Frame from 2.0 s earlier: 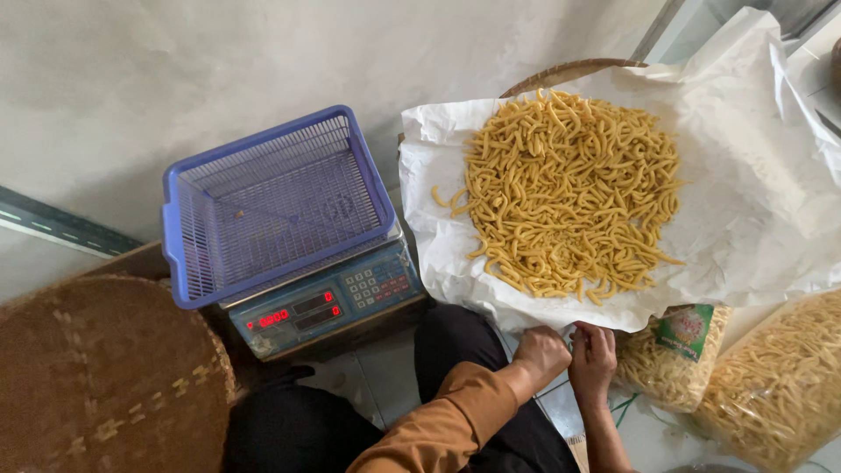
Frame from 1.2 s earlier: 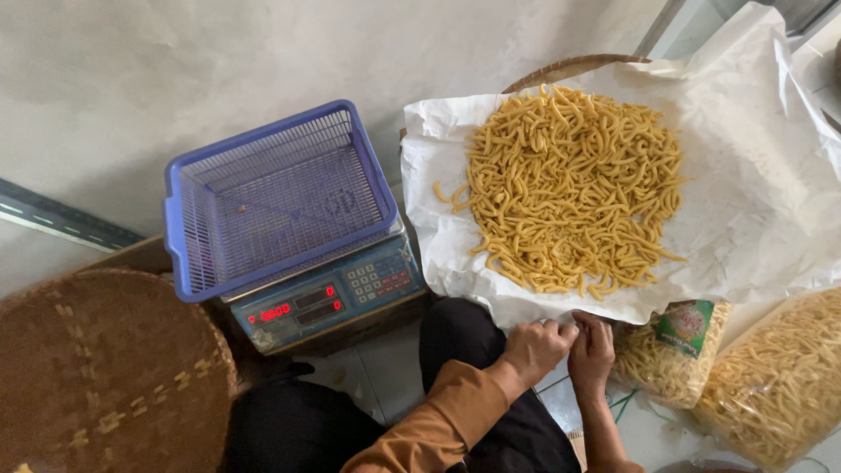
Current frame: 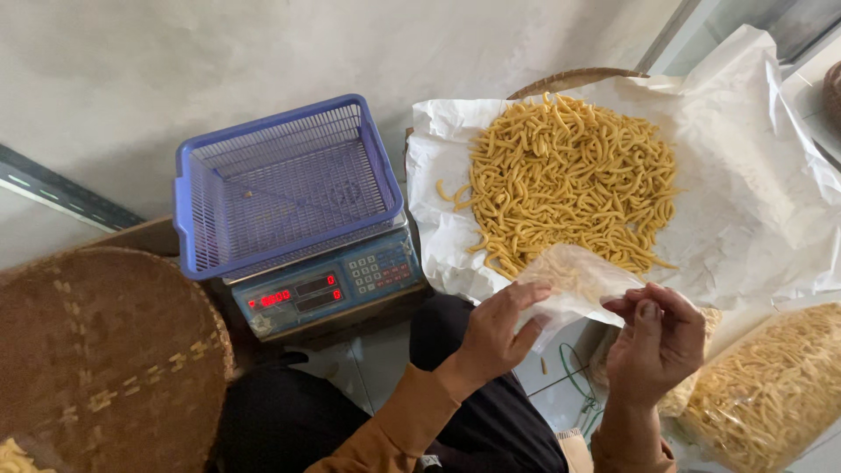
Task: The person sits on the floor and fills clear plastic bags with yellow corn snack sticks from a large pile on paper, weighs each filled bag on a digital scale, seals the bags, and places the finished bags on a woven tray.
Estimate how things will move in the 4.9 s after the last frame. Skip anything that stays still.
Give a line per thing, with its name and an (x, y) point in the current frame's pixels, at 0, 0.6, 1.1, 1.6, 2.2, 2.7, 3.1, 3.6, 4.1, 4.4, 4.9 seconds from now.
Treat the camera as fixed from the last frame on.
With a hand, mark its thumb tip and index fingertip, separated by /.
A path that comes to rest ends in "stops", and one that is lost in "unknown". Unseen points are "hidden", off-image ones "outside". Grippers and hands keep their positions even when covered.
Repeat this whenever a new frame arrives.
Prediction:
clear plastic bag: (576, 285) (556, 293) (559, 329) (558, 275) (525, 252) (554, 236) (605, 269) (563, 288) (537, 286) (507, 266) (471, 228)
left hand: (539, 313)/(542, 299) (548, 294)/(540, 296) (550, 321)/(556, 319) (562, 302)/(521, 310) (571, 298)/(554, 302) (577, 319)/(573, 314) (584, 367)/(580, 356) (513, 253)/(498, 222) (489, 232)/(505, 223) (436, 226)/(459, 219) (403, 203)/(443, 185)
right hand: (651, 301)/(654, 293) (588, 257)/(597, 239) (597, 241)/(608, 225) (594, 272)/(611, 255) (580, 300)/(584, 293) (586, 317)/(586, 283) (624, 239)/(616, 215) (510, 275)/(507, 243) (500, 284)/(488, 251) (576, 310)/(560, 281) (435, 215)/(429, 191)

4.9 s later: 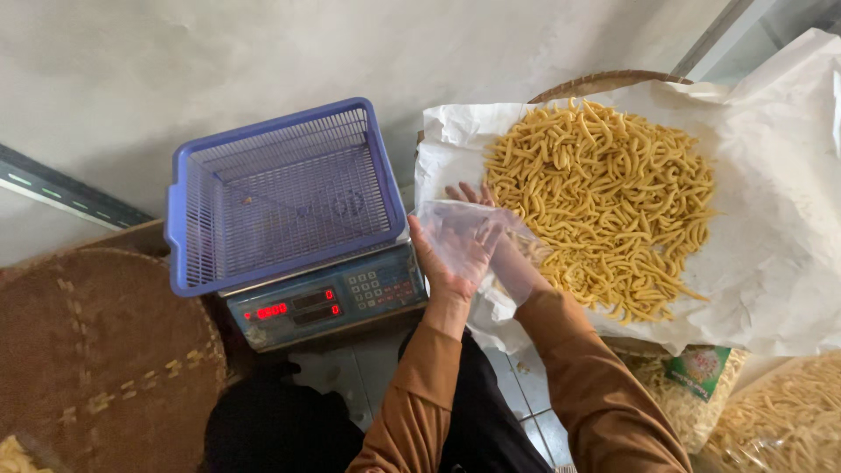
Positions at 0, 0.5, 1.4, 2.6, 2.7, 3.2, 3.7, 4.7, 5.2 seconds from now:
clear plastic bag: (481, 244) (504, 240) (532, 218) (545, 210) (544, 210) (554, 207) (542, 201) (546, 205) (558, 207)
handful of yellow snack sticks: hidden hidden hidden (634, 172) (618, 176) (587, 199) hidden hidden hidden
handful of yellow snack sticks: hidden hidden hidden hidden hidden hidden hidden (614, 177) (670, 139)
left hand: (409, 215)/(454, 195) (429, 210)/(466, 202) (451, 213)/(491, 202) (464, 214)/(498, 206) (462, 215)/(494, 207) (467, 215)/(506, 205) (460, 221)/(506, 204) (461, 218)/(499, 209) (470, 216)/(503, 210)
right hand: (445, 223)/(440, 197) (550, 213)/(547, 194) (580, 221)/(615, 178) (616, 173)/(639, 156) (601, 184)/(621, 160) (628, 179)/(643, 144) (630, 166)/(648, 156) (603, 194)/(627, 178) (634, 159)/(692, 122)

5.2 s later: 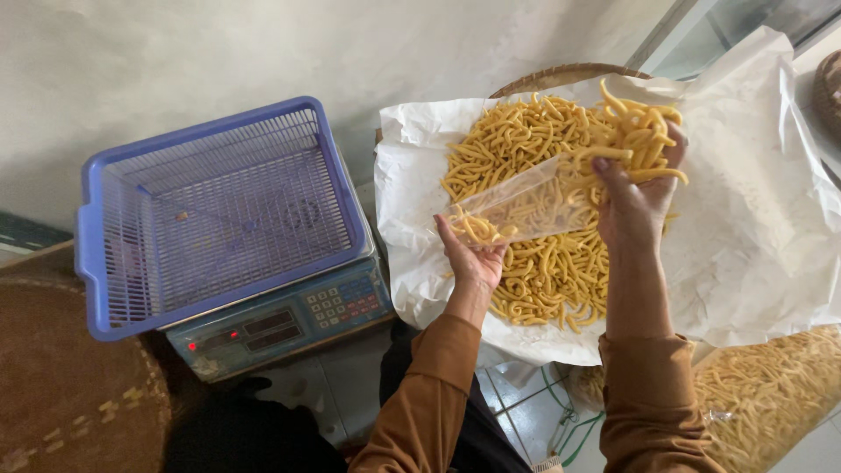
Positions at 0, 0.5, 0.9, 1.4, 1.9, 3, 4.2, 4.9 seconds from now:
clear plastic bag: (523, 205) (526, 203) (513, 199) (512, 202) (522, 207) (538, 200) (571, 225) (560, 233)
handful of yellow snack sticks: (633, 139) (587, 182) hidden hidden hidden hidden hidden hidden
left hand: (435, 218)/(467, 208) (437, 217)/(470, 206) (434, 218)/(484, 201) (428, 217)/(467, 200) (440, 218)/(470, 208) (460, 226)/(474, 237) (485, 215)/(514, 213) (484, 216)/(522, 212)
right hand: (599, 160)/(654, 122) (615, 174)/(635, 134) (562, 198)/(600, 177) (516, 216)/(530, 199) (651, 158)/(688, 145) (566, 180)/(556, 151) (627, 198)/(607, 171) (610, 215)/(607, 191)

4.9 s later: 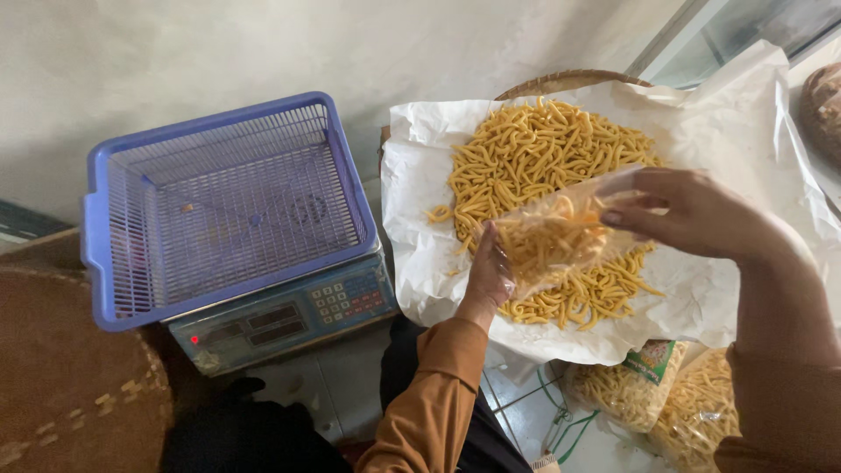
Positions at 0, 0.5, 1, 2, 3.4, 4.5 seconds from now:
clear plastic bag: (562, 234) (568, 243) (568, 246) (549, 197) (547, 195) (555, 225)
left hand: (488, 216)/(524, 213) (477, 215)/(518, 210) (473, 218)/(487, 218) (484, 223)/(488, 210) (494, 219)/(503, 211) (483, 223)/(525, 214)
right hand: (614, 217)/(610, 195) (603, 228)/(584, 202) (614, 212)/(586, 203) (514, 271)/(534, 232) (658, 153)/(687, 124) (594, 215)/(577, 193)

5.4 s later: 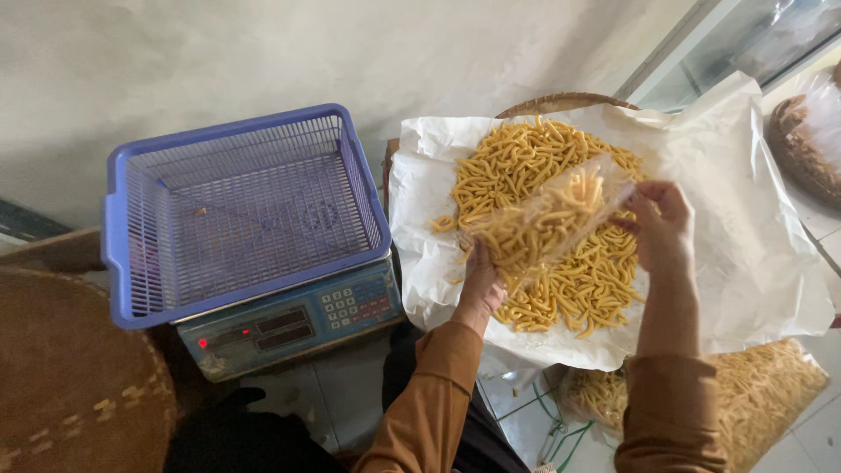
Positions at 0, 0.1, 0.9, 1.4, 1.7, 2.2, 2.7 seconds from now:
clear plastic bag: (547, 217) (551, 220) (532, 204) (392, 182) (284, 172) (323, 235) (323, 235)
left hand: (478, 233)/(503, 223) (482, 231)/(506, 223) (436, 230)/(484, 206) (340, 338)/(372, 339) (350, 321)/(369, 324) (409, 322)/(411, 320) (422, 325)/(424, 323)
right hand: (633, 189)/(636, 185) (632, 200)/(636, 187) (594, 223)/(599, 212) (417, 98)/(428, 94) (319, 201)/(311, 198) (393, 255)/(383, 256) (529, 263)/(556, 220)

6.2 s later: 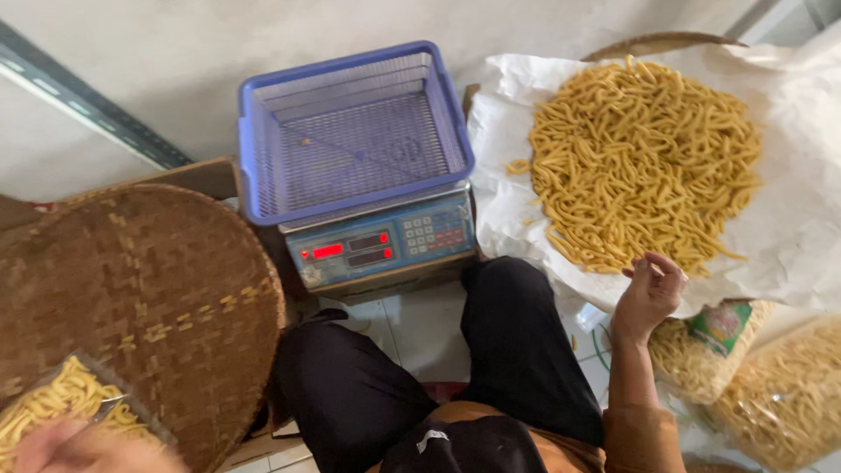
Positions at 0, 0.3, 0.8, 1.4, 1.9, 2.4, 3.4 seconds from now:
clear plastic bag: hidden hidden hidden hidden (655, 315) (720, 325) (663, 261)
left hand: (65, 416)/(46, 422) (559, 372)/(552, 365) (580, 310)/(587, 289) (588, 311)/(588, 309) (628, 327)/(621, 319) (674, 340)/(688, 337) (658, 287)/(653, 275)
right hand: (645, 260)/(650, 257) (685, 288)/(691, 285) (657, 297)/(665, 294) (655, 296)/(661, 292) (707, 298)/(716, 298) outside (824, 303)/(837, 301)

